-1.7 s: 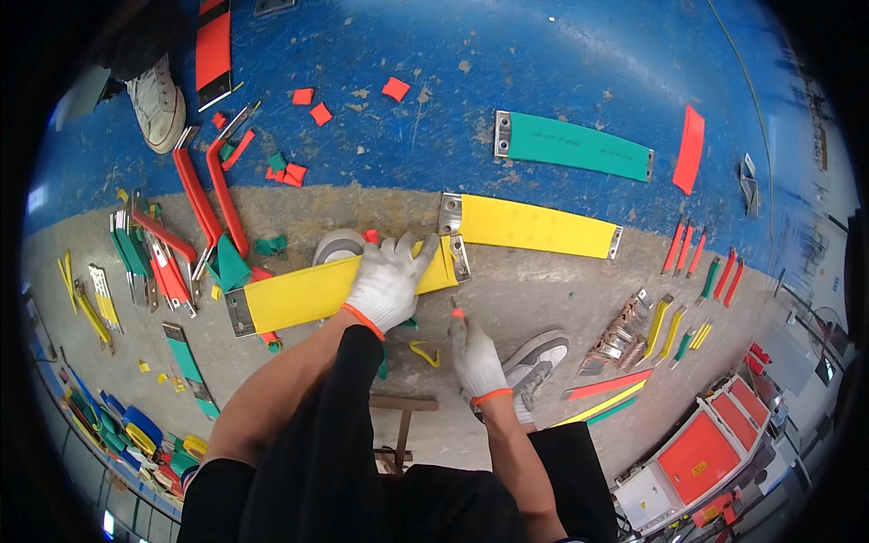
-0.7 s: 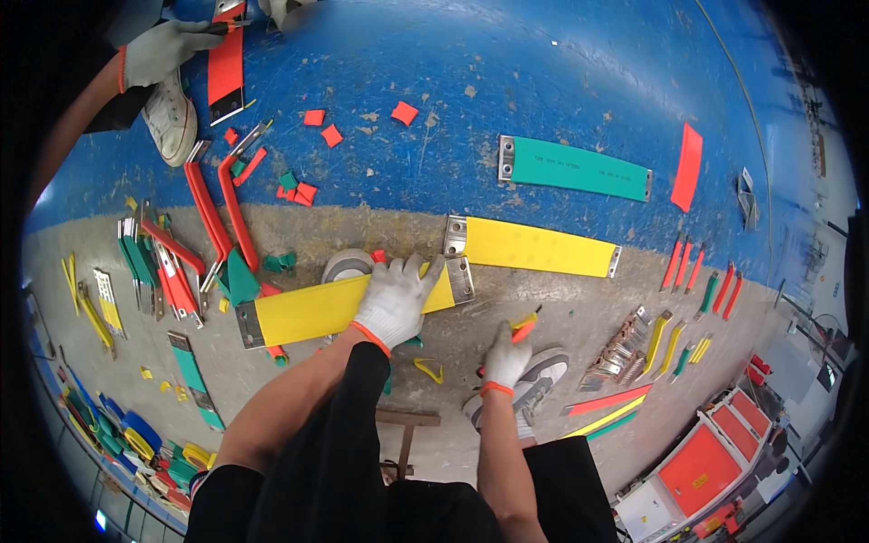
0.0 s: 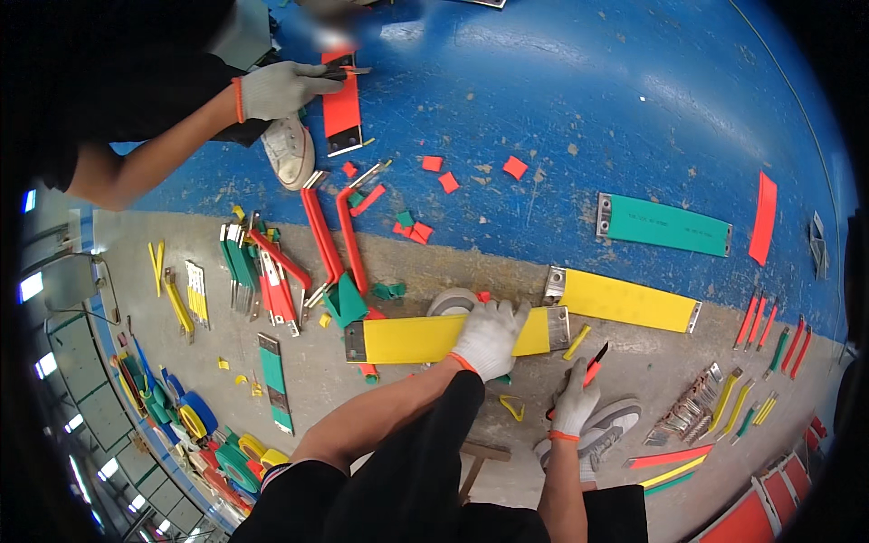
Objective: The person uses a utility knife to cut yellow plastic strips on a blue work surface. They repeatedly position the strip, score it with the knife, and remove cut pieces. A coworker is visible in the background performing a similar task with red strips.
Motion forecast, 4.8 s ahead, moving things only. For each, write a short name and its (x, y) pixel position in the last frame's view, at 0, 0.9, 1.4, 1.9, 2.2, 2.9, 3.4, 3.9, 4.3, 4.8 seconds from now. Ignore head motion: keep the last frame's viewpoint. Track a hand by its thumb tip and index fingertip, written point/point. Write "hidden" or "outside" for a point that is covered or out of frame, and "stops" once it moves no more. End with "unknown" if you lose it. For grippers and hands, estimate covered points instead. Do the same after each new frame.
yellow sleeved busbar strip: (455, 337) (428, 261) (440, 264) (507, 193) (486, 217) (460, 311) (445, 306) (399, 316) (429, 324) (481, 323)
orange utility knife: (592, 371) (568, 356) (571, 362) (576, 363) (580, 360) (596, 322) (578, 307) (547, 270) (561, 260) (576, 307)
yellow sleeved busbar strip: (627, 301) (627, 301) (627, 301) (627, 301) (627, 301) (627, 301) (627, 301) (629, 301) (637, 303) (663, 305)
left hand: (507, 350)/(519, 303) (316, 270)/(322, 122) (420, 250)/(434, 197) (511, 213)/(504, 209) (490, 212)/(500, 204) (384, 307)/(401, 291) (376, 323)/(387, 308) (327, 332)/(344, 315) (361, 336)/(378, 320) (429, 330)/(444, 318)
right hand: (581, 362)/(567, 376) (554, 350)/(539, 349) (541, 362)/(542, 360) (556, 363)/(548, 364) (566, 355)/(557, 361) (574, 310)/(567, 317) (562, 308)/(563, 309) (542, 286)/(564, 265) (552, 282)/(580, 265) (570, 324)/(589, 303)

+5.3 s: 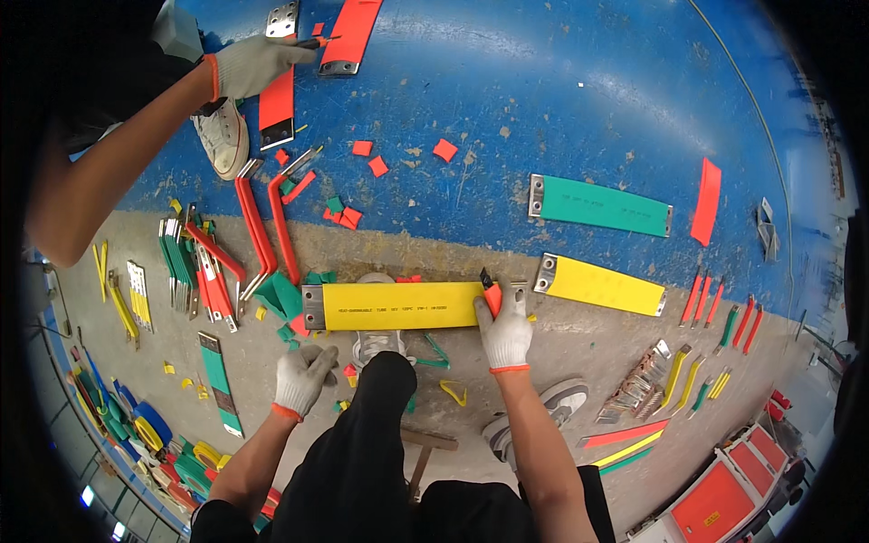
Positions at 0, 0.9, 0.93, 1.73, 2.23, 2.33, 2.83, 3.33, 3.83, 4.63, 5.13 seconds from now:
yellow sleeved busbar strip: (411, 305) (439, 318) (439, 320) (444, 323) stops
orange utility knife: (492, 296) (519, 305) (518, 305) (500, 343) (503, 334) (507, 342) (488, 338) (471, 344) (465, 343) (480, 361) (476, 353)
left hand: (333, 354)/(333, 369) (360, 278)/(351, 288) (360, 278)/(351, 288) (358, 277)/(344, 291) (361, 283)/(350, 299) stops
right hand: (480, 301)/(505, 276) (495, 318)/(529, 302) (495, 319)/(529, 303) (505, 365)/(507, 357) (513, 355)/(515, 355) (514, 360)/(515, 360) (498, 358)/(500, 357) (482, 364)/(486, 365) (473, 364)/(477, 365) (481, 381)/(488, 381) (482, 375)/(486, 375)

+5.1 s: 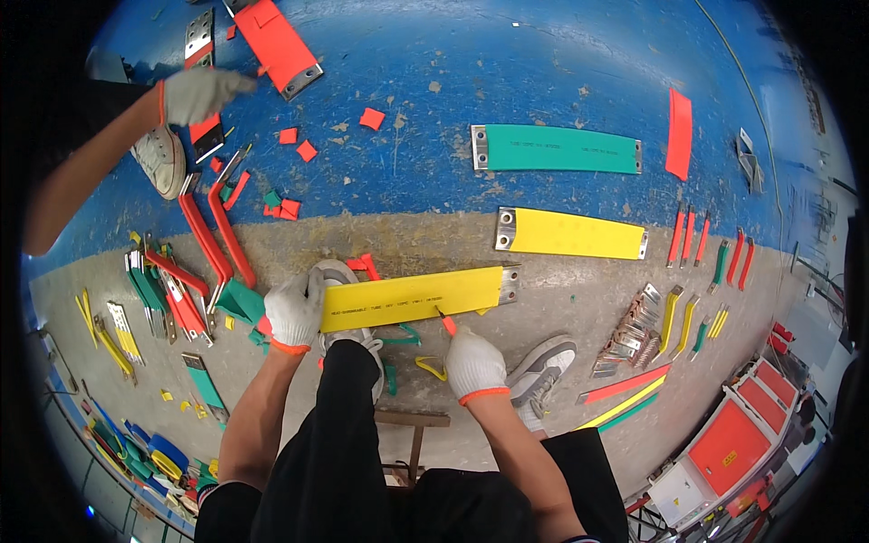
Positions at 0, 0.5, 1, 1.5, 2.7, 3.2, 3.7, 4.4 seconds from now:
yellow sleeved busbar strip: (410, 299) (409, 299) (409, 298) (403, 291) (404, 293) (400, 290) (395, 290) (403, 295)
orange utility knife: (448, 324) (471, 324) (469, 323) (462, 296) (459, 305) (455, 295) (454, 290) (466, 293)
left hand: (315, 273)/(307, 291) (314, 271)/(306, 291) (310, 270)/(301, 286) (305, 274)/(292, 275) (369, 326)/(365, 272) (366, 328)/(358, 272) (363, 328)/(354, 273) (379, 328)/(370, 277)
right hand: (457, 347)/(462, 345) (480, 345)/(483, 344) (480, 343)/(481, 341) (455, 305)/(466, 315) (454, 314)/(464, 322) (450, 303)/(460, 314) (450, 301)/(461, 311) (462, 301)/(472, 311)

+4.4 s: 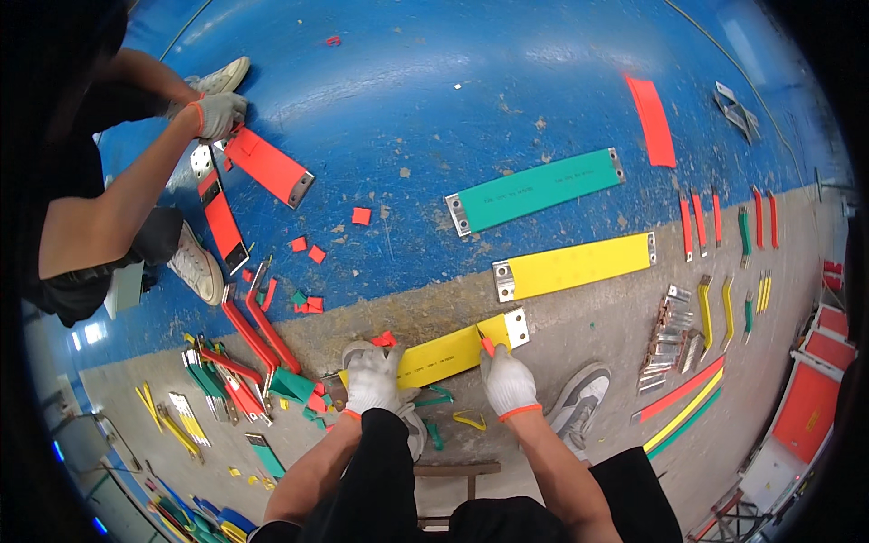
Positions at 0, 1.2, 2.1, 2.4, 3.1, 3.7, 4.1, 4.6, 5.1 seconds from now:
right hand: (483, 354)/(497, 361) (483, 356)/(495, 359) (476, 357)/(491, 363) (477, 356)/(493, 363) (492, 354)/(501, 359) (494, 331)/(500, 345) (490, 356)/(496, 354) (481, 364)/(488, 364) (479, 368)/(489, 369)

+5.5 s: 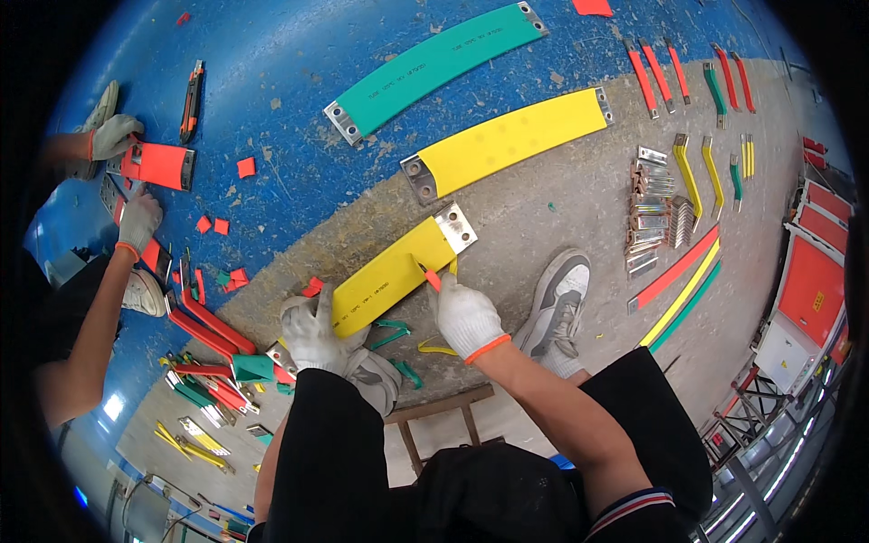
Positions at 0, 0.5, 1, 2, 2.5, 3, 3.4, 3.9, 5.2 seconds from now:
yellow sleeved busbar strip: (372, 288) (372, 290) (373, 290) (371, 296) (393, 286) stops
orange utility knife: (433, 280) (438, 288) (447, 300) (401, 334) (407, 331) (404, 321) (387, 310) (388, 306) (384, 288)
left hand: (360, 328)/(328, 287) (361, 328)/(328, 287) (362, 327)/(329, 285) (354, 341)/(328, 294) (362, 334)/(345, 283) (371, 333)/(356, 291) (372, 334)/(364, 295) (373, 332)/(367, 292) (376, 328)/(369, 288)
right hand: (434, 294)/(449, 291) (437, 302)/(456, 301) (453, 317)/(464, 312) (396, 344)/(414, 341) (402, 341)/(416, 339) (399, 329)/(412, 329) (382, 320)/(402, 323) (386, 317)/(404, 322) (386, 310)/(399, 312)

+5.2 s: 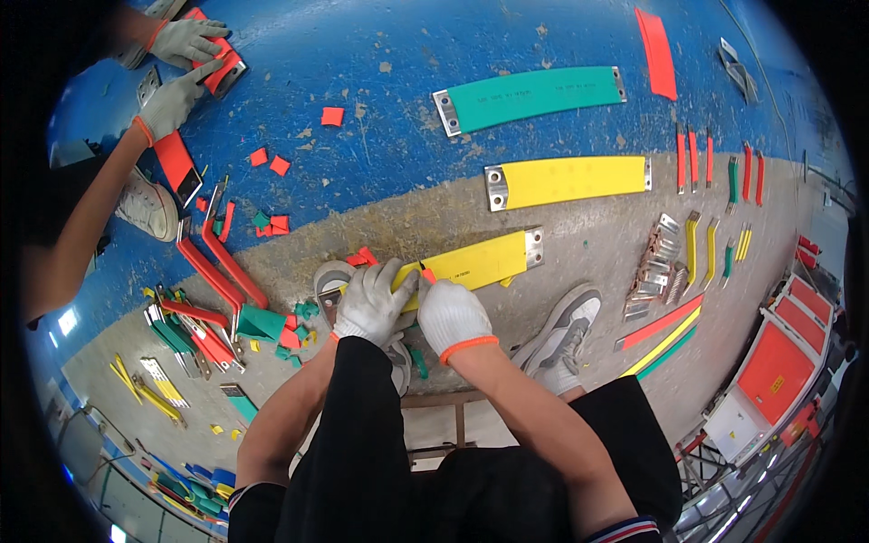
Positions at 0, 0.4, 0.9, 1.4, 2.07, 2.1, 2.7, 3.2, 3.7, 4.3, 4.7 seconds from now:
orange utility knife: (428, 276) (425, 292) (425, 303) (427, 307) (429, 317) (430, 319) (433, 331) (474, 297) (498, 284) (494, 281) (479, 285)
right hand: (426, 296)/(435, 302) (419, 304)/(437, 317) (418, 310)/(436, 321) (423, 318)/(438, 325) (425, 330)/(440, 335) (425, 331)/(440, 335) (428, 345)/(443, 347) (472, 306)/(471, 315) (498, 291)/(486, 304) (491, 286)/(473, 306) (472, 282)/(448, 296)

